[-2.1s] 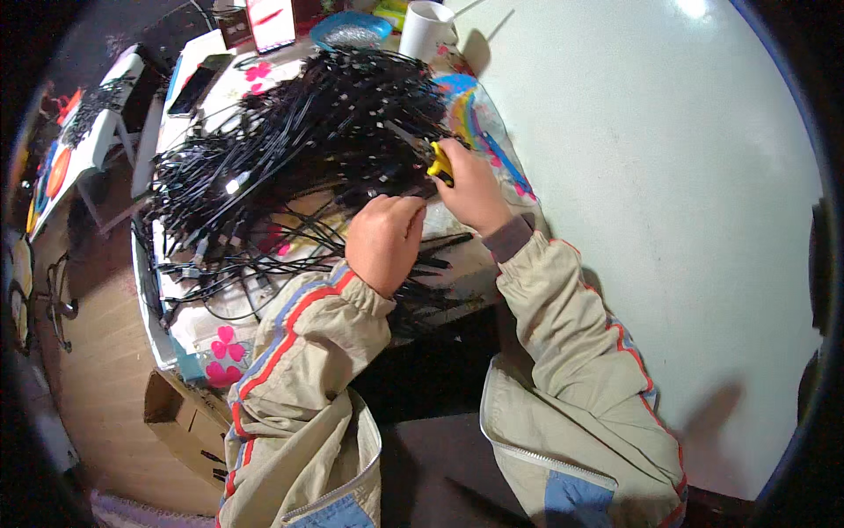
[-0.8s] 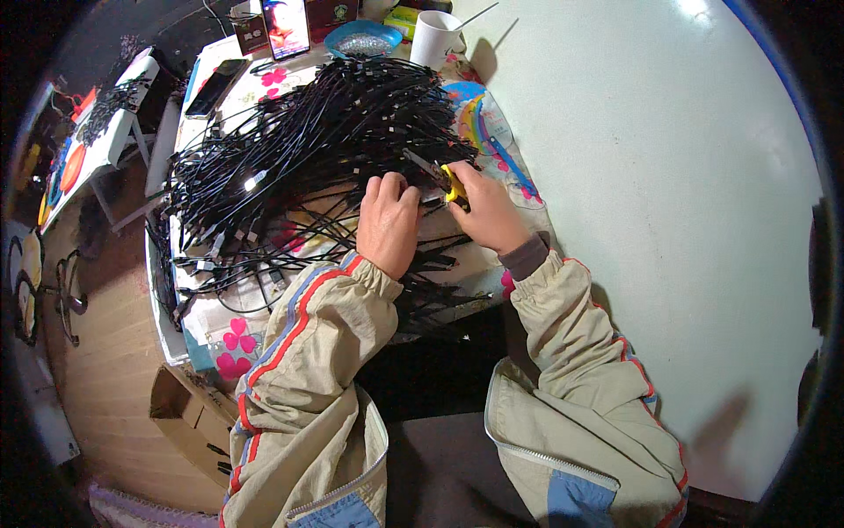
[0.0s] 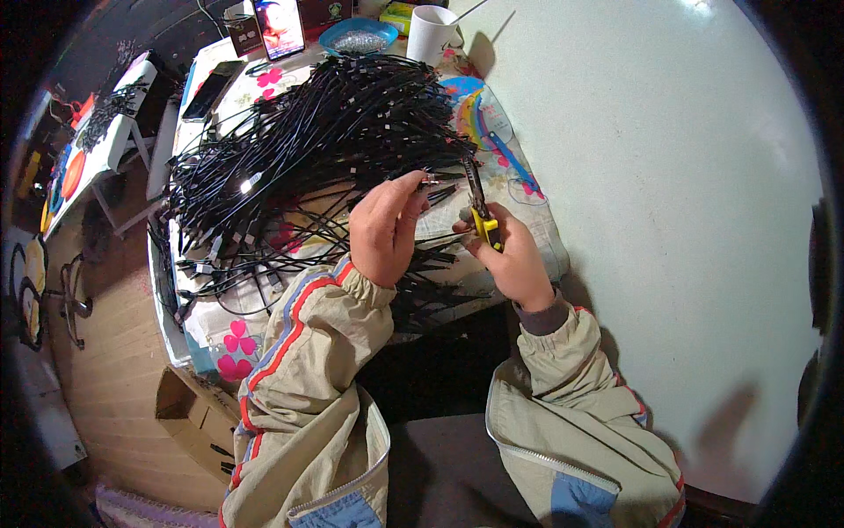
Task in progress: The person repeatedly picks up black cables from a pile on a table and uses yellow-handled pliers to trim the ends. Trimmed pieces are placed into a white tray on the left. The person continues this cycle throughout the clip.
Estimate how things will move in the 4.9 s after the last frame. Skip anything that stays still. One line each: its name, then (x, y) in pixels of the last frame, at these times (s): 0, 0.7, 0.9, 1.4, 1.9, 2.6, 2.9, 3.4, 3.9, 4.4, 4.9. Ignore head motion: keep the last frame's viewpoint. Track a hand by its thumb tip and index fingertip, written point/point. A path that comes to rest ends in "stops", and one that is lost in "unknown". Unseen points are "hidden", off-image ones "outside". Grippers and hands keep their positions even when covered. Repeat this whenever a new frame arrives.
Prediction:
yellow-handled wire stripping pliers: (483, 219) (468, 236) (470, 234) (469, 237) (474, 236) (461, 243) (471, 237) (461, 176) (464, 183) (490, 186) (488, 229)
black USB cable: (310, 218) (322, 222) (325, 220) (326, 223) (326, 226) (327, 226) (328, 226) (332, 235) hidden hidden hidden
black USB cable: hidden hidden hidden hidden hidden hidden hidden hidden (326, 207) (330, 217) (338, 221)
left hand: (418, 196)/(421, 175) (436, 211)/(440, 194) (436, 214)/(440, 201) (439, 221)/(442, 211) (440, 222)/(441, 215) (441, 216)/(441, 202) (445, 221)/(445, 211) (443, 230)/(442, 224) (425, 222)/(434, 199) (434, 216)/(438, 205) (449, 220)/(450, 206)
right hand: (468, 238)/(465, 218) (456, 263)/(446, 235) (455, 262)/(445, 231) (459, 264)/(456, 234) (464, 261)/(464, 228) (442, 268)/(449, 242) (462, 253)/(462, 237) (465, 196)/(466, 163) (471, 199)/(469, 165) (477, 209)/(475, 190) (474, 252)/(469, 226)

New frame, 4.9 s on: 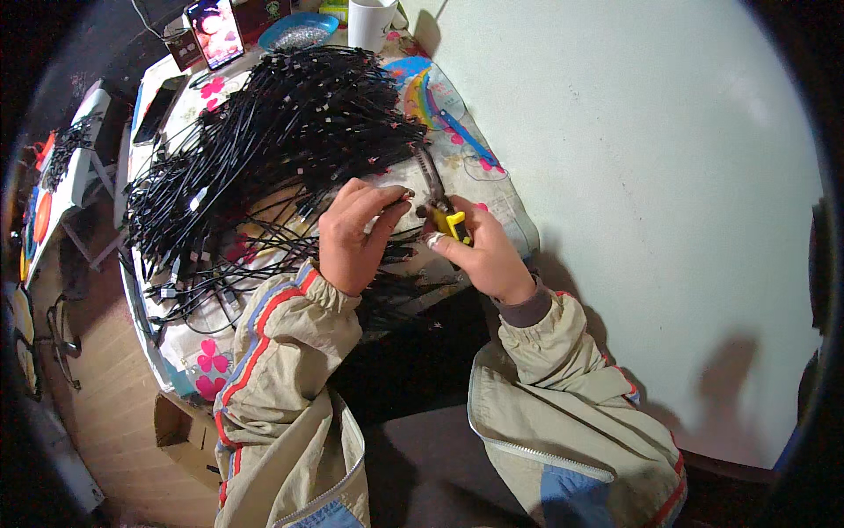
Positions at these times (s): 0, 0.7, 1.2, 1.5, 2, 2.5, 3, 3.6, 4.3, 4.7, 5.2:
yellow-handled wire stripping pliers: (444, 213) (438, 228) (430, 235) (435, 234) (402, 147) (400, 157) (412, 132) (442, 148) (419, 223) (424, 222) (427, 221)
black USB cable: (286, 226) (285, 237) (283, 233) (282, 235) (293, 249) hidden hidden hidden hidden hidden hidden
black USB cable: hidden hidden hidden hidden hidden hidden (254, 202) (257, 217) (274, 216) stops
left hand: (401, 208)/(400, 193) (403, 217)/(406, 209) (402, 210)/(400, 203) (404, 213)/(402, 205) (422, 234)/(419, 228) (352, 196)/(353, 169) (366, 183)/(357, 158) (365, 181)/(364, 173) (385, 194)/(381, 183) (389, 197)/(385, 185) (392, 200)/(392, 189)
right hand: (432, 238)/(424, 211) (430, 254)/(429, 215) (418, 268)/(416, 230) (423, 256)/(424, 230) (400, 168)/(410, 145) (402, 178)/(404, 148) (413, 155)/(417, 125) (431, 170)/(436, 148) (407, 252)/(404, 220) (412, 246)/(412, 215) (419, 249)/(414, 220)

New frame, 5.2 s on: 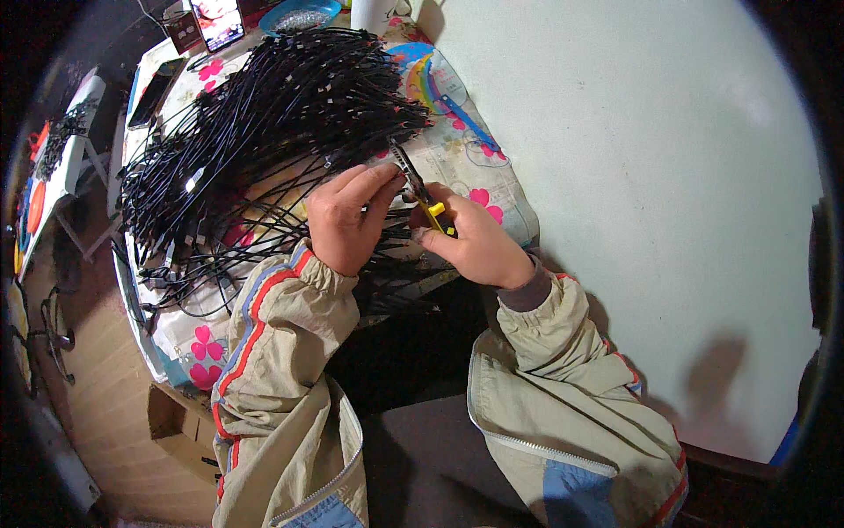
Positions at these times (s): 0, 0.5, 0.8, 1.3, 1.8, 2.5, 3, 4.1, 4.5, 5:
yellow-handled wire stripping pliers: (429, 205) (434, 203) (429, 142) (438, 135) (447, 197) (435, 207) (424, 214) (431, 145) (428, 203) (426, 206)
black USB cable: (277, 199) (278, 203) (291, 212) hidden hidden hidden hidden hidden hidden hidden
left hand: (395, 182)/(395, 170) (400, 192)/(402, 181) (424, 227)/(419, 217) (392, 182)/(398, 158) (400, 185)/(402, 169) (401, 186)/(401, 171) (395, 184)/(394, 168) (390, 177)/(393, 153) (393, 184)/(393, 168) (393, 184)/(397, 173)
right hand: (420, 233)/(415, 203) (432, 225)/(428, 201) (429, 160)/(436, 136) (426, 148)/(429, 125) (428, 220)/(421, 194) (414, 236)/(410, 212) (401, 238)/(407, 209) (409, 170)/(413, 148) (414, 228)/(415, 196) (413, 228)/(412, 197)

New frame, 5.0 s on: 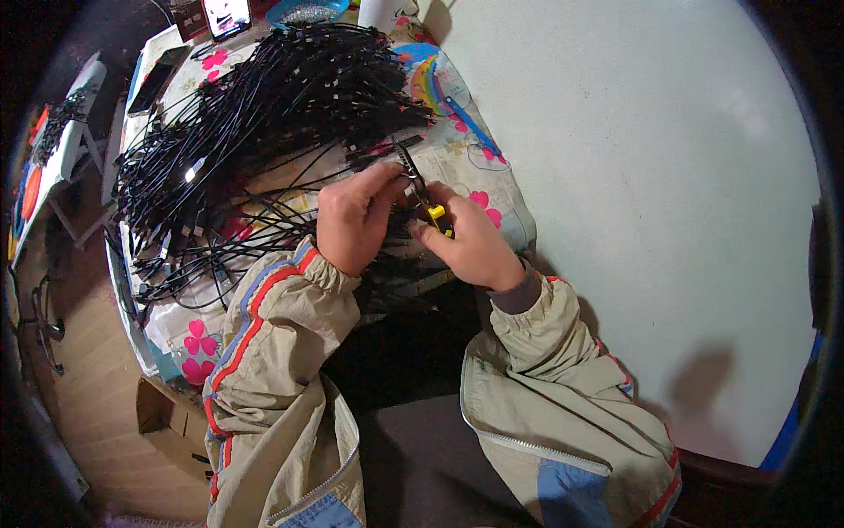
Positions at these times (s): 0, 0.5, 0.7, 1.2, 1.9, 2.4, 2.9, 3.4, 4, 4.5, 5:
yellow-handled wire stripping pliers: (427, 206) (429, 206) (426, 210) (430, 208) (450, 124) (449, 192) (432, 207) (428, 205) (429, 204) (435, 205) (449, 100)
black USB cable: hidden hidden hidden hidden (295, 189) (285, 194) (279, 195) (278, 195) (278, 195) (282, 196) (293, 199)
left hand: (396, 183)/(401, 172) (400, 180)/(399, 168) (401, 181)/(400, 170) (404, 186)/(403, 173) (406, 180)/(407, 152) (404, 181)/(400, 165) (396, 183)/(397, 171) (398, 183)/(396, 172) (400, 184)/(398, 172) (404, 185)/(403, 175) (424, 219)/(422, 205)
right hand: (414, 228)/(414, 197) (411, 237)/(408, 214) (405, 237)/(411, 210) (413, 230)/(419, 213) (427, 144)/(439, 133) (429, 215)/(429, 199) (413, 237)/(414, 216) (411, 233)/(415, 215) (416, 232)/(421, 215) (421, 230)/(418, 202) (432, 115)/(439, 97)

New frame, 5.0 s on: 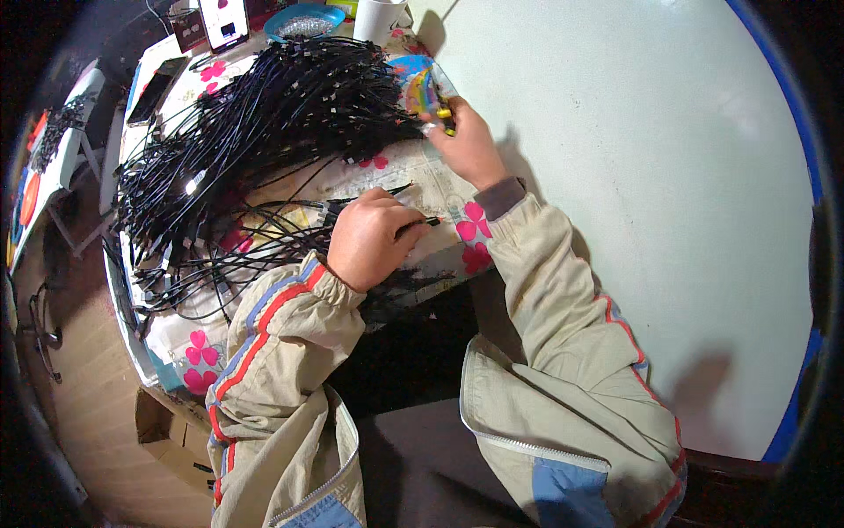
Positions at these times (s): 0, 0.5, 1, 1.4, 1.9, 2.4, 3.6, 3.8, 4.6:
yellow-handled wire stripping pliers: (443, 112) (406, 112) (406, 123) (440, 180) (432, 212) (433, 212) (423, 130) (416, 135) (452, 128)
black USB cable: hidden (276, 176) (272, 178) (270, 205) (277, 204) (278, 205) (288, 206) (288, 207) hidden
left hand: (420, 230)/(419, 217) (373, 178)/(382, 161) (361, 176)/(371, 143) (390, 187)/(392, 169) (397, 197)/(399, 183) (400, 198)/(399, 187) (415, 214)/(417, 202) (411, 211)/(412, 201) (391, 159)/(397, 135)
right hand: (427, 127)/(434, 110) (402, 126)/(411, 98) (409, 143)/(406, 106) (427, 185)/(421, 148) (423, 241)/(414, 212) (420, 240)/(415, 216) (426, 147)/(431, 117) (426, 151)/(426, 119) (441, 141)/(444, 114)

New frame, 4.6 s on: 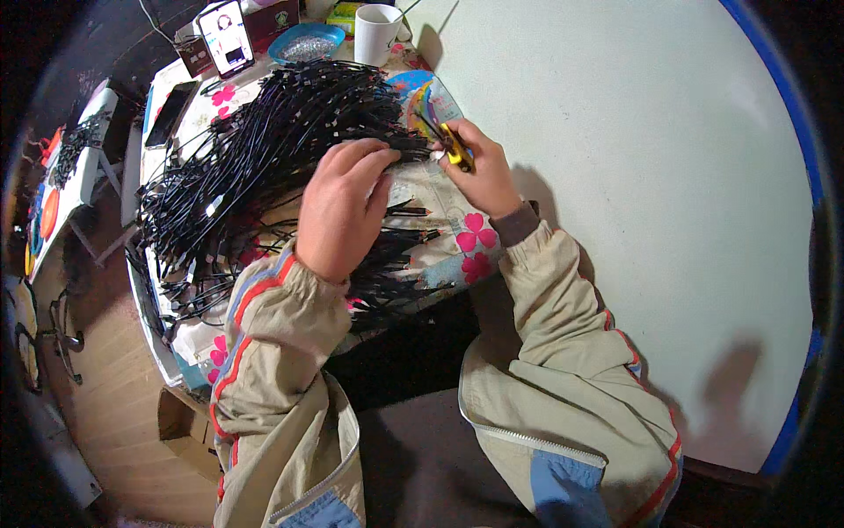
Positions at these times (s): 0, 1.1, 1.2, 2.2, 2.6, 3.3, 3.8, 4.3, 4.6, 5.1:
yellow-handled wire stripping pliers: (450, 144) (441, 217) (440, 218) (453, 213) (380, 73) (276, 60) (432, 85) (421, 159) (440, 187) (438, 202)
black USB cable: (285, 201) (305, 214) (304, 215) (307, 219) (300, 227) hidden hidden hidden hidden hidden
left hand: (388, 181)/(392, 159) (417, 194)/(417, 180) (417, 195)/(417, 181) (426, 204)/(426, 195) (429, 215)/(429, 205) (427, 227)/(425, 218) (424, 221)/(418, 220) (415, 215)/(409, 211) (404, 189)/(410, 160) (402, 180)/(403, 167)
right hand: (439, 156)/(441, 130) (427, 237)/(428, 221) (426, 236)/(427, 222) (446, 226)/(449, 216) (388, 92)/(363, 39) (284, 34)/(253, 37) (425, 102)/(433, 70) (424, 175)/(425, 144) (444, 183)/(434, 157) (425, 221)/(420, 207)

